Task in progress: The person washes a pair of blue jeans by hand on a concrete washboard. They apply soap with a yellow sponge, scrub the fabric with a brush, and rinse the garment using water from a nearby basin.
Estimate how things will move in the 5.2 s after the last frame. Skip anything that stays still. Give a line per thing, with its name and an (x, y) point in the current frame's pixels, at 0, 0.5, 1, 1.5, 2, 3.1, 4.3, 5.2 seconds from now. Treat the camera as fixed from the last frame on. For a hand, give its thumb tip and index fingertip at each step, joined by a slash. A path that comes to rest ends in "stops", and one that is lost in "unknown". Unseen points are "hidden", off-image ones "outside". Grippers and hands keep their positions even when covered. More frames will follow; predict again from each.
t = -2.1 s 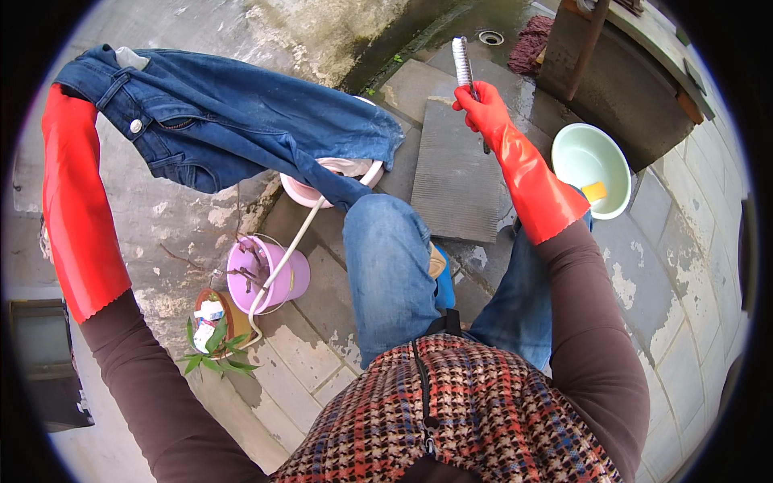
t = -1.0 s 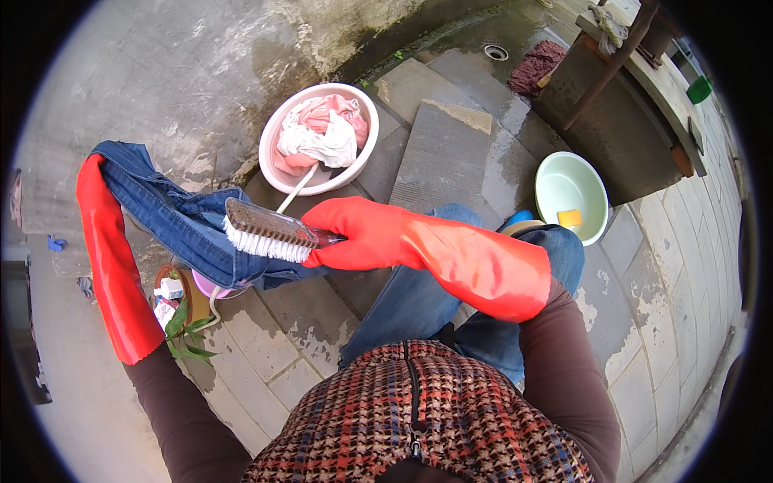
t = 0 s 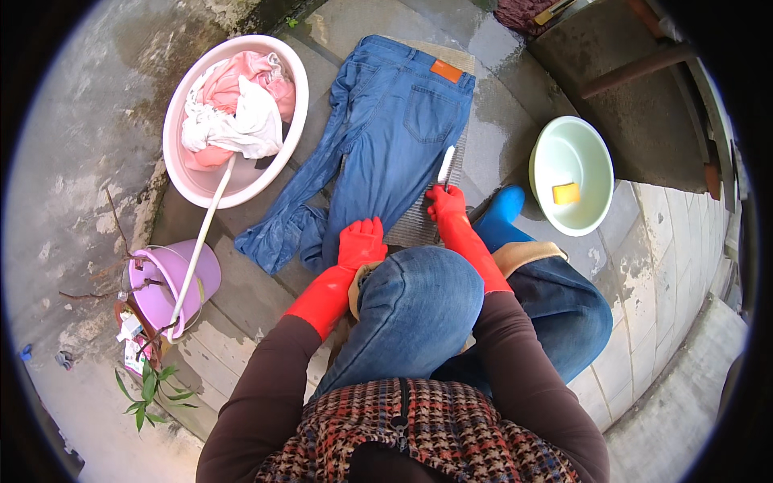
blue jeans: (380, 145) (382, 145) (377, 148) (382, 146) (406, 134) (397, 156) (389, 157) (387, 138)
scrub brush with white bristles: (444, 173) (446, 176) (422, 188) (494, 108) (505, 158) (474, 180) stops
yellow soap bar: (565, 193) (565, 193) (565, 193) (565, 193) (565, 193) (565, 193) (420, 168) (375, 170)
left hand: (383, 250)/(375, 225) (356, 207)/(340, 199) (328, 210)/(335, 212) (333, 115)/(333, 115) (371, 209)/(379, 188) (371, 189)/(355, 168) (348, 181)/(328, 179) (349, 182)/(334, 179)
right hand: (434, 183)/(433, 189) (426, 190)/(426, 194) (401, 200)/(405, 205) (472, 119)/(472, 130) (484, 168)/(486, 176) (510, 194)/(521, 182) (437, 171)/(436, 157) (378, 179)/(362, 163)

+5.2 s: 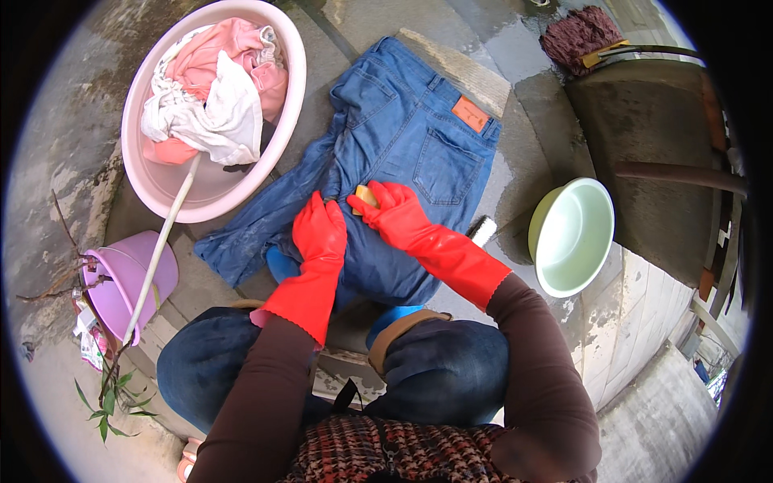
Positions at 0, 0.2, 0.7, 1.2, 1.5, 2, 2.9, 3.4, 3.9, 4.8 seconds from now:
blue jeans: (386, 157) (379, 174) (388, 173) (392, 171) (386, 168) (383, 178) (390, 182) (382, 178) (376, 177) (383, 173)
scrub brush with white bristles: (481, 232) (481, 232) (481, 232) (481, 232) (481, 232) (481, 232) (479, 236) (506, 234) (475, 155) (423, 273)
yellow soap bar: (366, 196) (405, 99) (465, 161) (417, 241) (455, 99) (456, 197) (573, 219) stops
left hand: (333, 202)/(316, 194) (330, 203)/(315, 194) (334, 203)/(315, 193) (331, 201)/(314, 193) (330, 201)/(313, 193) (329, 200)/(312, 191) (329, 198)/(310, 188) (410, 285)/(411, 268) (394, 306)/(402, 278) (403, 306)/(408, 284)
right hand: (368, 205)/(352, 185) (394, 125)/(387, 106) (449, 179)/(450, 158) (410, 247)/(406, 226) (440, 116)/(443, 97) (442, 210)/(453, 187) (458, 244)/(476, 241) (481, 240)/(499, 217) (452, 179)/(455, 153) (427, 278)/(424, 253)

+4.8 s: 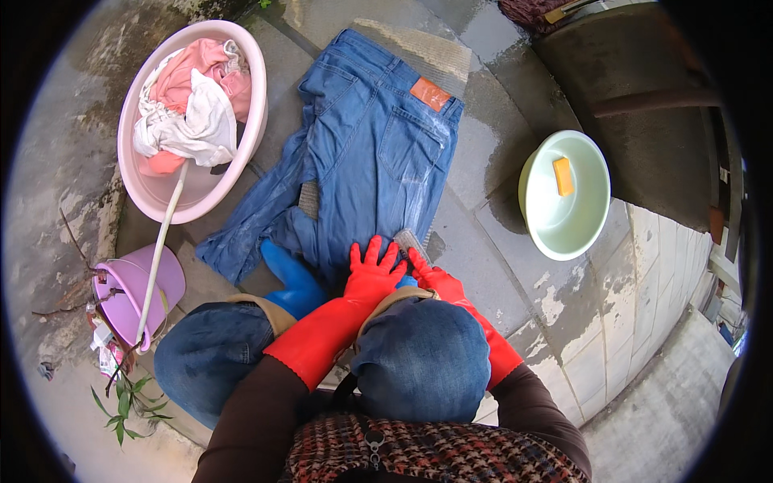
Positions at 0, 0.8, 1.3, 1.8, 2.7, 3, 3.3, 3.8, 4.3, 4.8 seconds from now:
blue jeans: (362, 157) (357, 157) (353, 159) (352, 158) (369, 152) (368, 156) (362, 160) (356, 158) (331, 155) (324, 148)
scrub brush with white bristles: (409, 245) (417, 92) (391, 90) (371, 94) (371, 219) (428, 77) (462, 157) (468, 208) (445, 204) (418, 166)
left hand: (399, 285)/(403, 263) (400, 285)/(404, 259) (395, 276)/(399, 251) (352, 238)/(309, 202) (351, 241)/(310, 205) (347, 233)/(311, 202) (320, 210)/(307, 211) (420, 219)/(423, 200) (403, 192)/(402, 172) (407, 185)/(392, 140)
right hand: (421, 255)/(414, 230) (416, 124)/(416, 103) (397, 120)/(396, 98) (374, 133)/(370, 109) (393, 231)/(379, 205) (431, 93)/(445, 73) (438, 171)/(479, 156) (454, 218)/(475, 211) (444, 232)/(458, 204) (419, 188)/(414, 162)

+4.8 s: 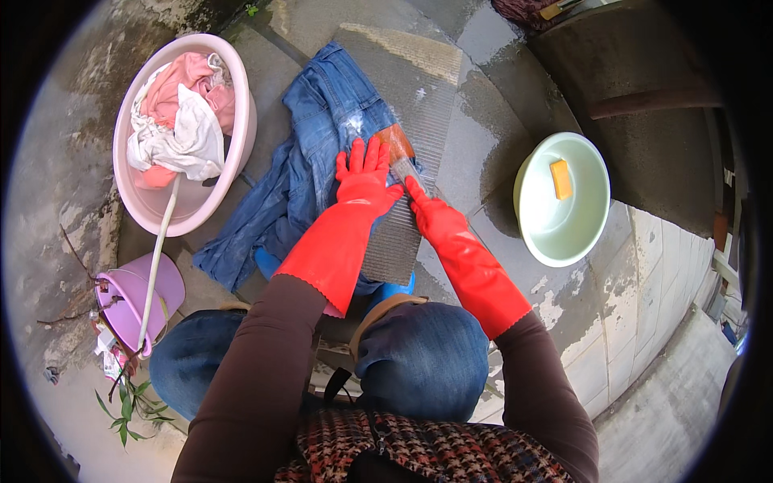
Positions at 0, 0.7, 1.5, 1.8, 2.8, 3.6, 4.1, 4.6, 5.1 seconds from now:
blue jeans: (314, 157) (312, 156) (323, 172) (344, 161) (370, 175) (364, 177) (378, 184) stops
scrub brush with white bristles: (407, 174) (370, 88) (402, 123) (466, 85) (352, 222) (428, 102) (428, 100) (396, 67) (379, 56)
left hand: (398, 192)/(382, 146) (400, 195)/(384, 149) (359, 246)/(347, 218) (420, 220)/(424, 199) (355, 254)/(337, 218) (309, 174)/(285, 156) (312, 208)/(308, 221) (305, 217)/(297, 228) (308, 217)/(298, 225)
right hand: (410, 196)/(404, 168) (383, 128)/(378, 106) (403, 149)/(426, 110) (468, 124)/(487, 84) (370, 218)/(361, 196) (431, 133)/(426, 111) (430, 127)/(427, 111) (401, 97)/(403, 80) (390, 91)/(388, 74)

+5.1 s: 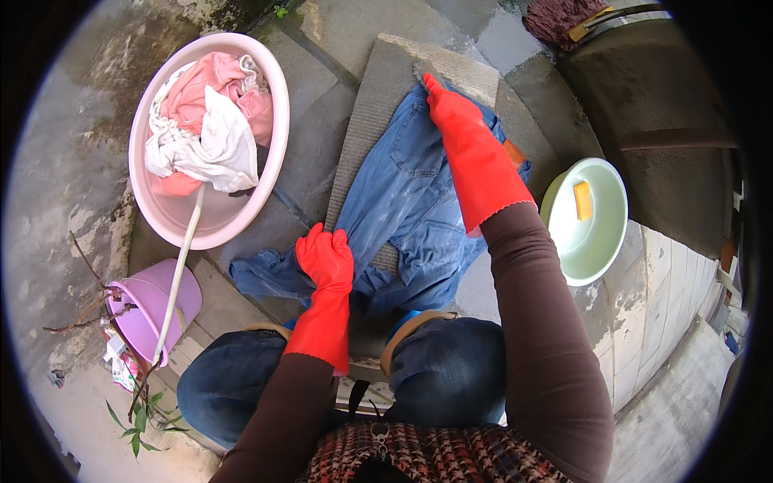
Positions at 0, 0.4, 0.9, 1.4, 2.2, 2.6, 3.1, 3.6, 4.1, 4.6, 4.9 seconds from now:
blue jeans: (411, 199) (429, 180) (425, 188) (423, 186) (395, 184) (401, 188) (417, 191) (406, 193) (402, 193) (401, 203) (410, 199)
scrub brush with white bristles: (424, 74) (444, 221) (444, 221) (444, 221) (444, 221) (444, 221) (444, 221) (461, 227) (482, 215) (484, 214) (414, 249)
yellow soap bar: (583, 200) (583, 200) (580, 192) (561, 209) (441, 88) (438, 87) (591, 179) (566, 233) stops
left hand: (340, 233)/(330, 241) (333, 230)/(324, 236) (325, 234)/(316, 243) (323, 225)/(308, 221) (333, 224)/(321, 219) (333, 223)/(321, 218) (333, 221)/(321, 217) (338, 219)/(325, 216) (394, 243)/(402, 227) (416, 275)/(417, 261) (379, 253)/(345, 212)
right hand: (426, 107)/(423, 90) (464, 230)/(463, 204) (571, 198)/(591, 191) (559, 213)/(567, 213) (421, 108)/(421, 86) (422, 111)/(424, 88) (573, 181)/(593, 169) (473, 232)/(476, 194) (460, 218)/(482, 183) (461, 211)/(473, 188) (428, 233)/(427, 215)

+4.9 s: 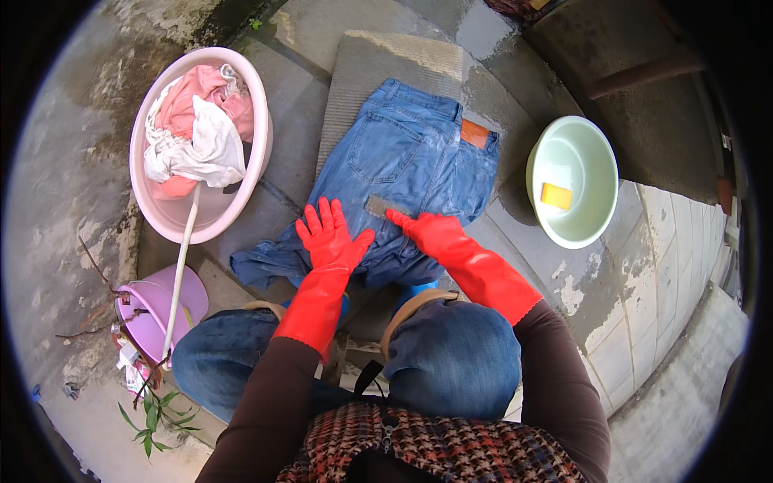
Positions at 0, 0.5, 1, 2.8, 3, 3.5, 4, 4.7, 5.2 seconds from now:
blue jeans: (393, 179) (388, 190) (378, 188) (386, 188) (382, 192) (382, 197) (412, 213) (205, 91) (348, 132)
scrub brush with white bristles: (384, 209) (384, 174) (346, 143) (417, 129) (357, 128) (351, 89) (431, 114) (482, 164) (506, 193)
left hand: (369, 234)/(332, 198) (354, 227)/(315, 205) (359, 225)/(319, 201) (356, 227)/(318, 204) (356, 224)/(318, 202) (332, 216)/(304, 206) (394, 271)/(367, 232) (129, 250)/(115, 228) (371, 241)/(361, 219)
right hand: (413, 208)/(411, 193) (416, 202)/(408, 184) (400, 183)/(383, 163) (441, 160)/(437, 133) (414, 153)/(413, 126) (395, 111)/(388, 82) (467, 135)/(472, 109) unknown

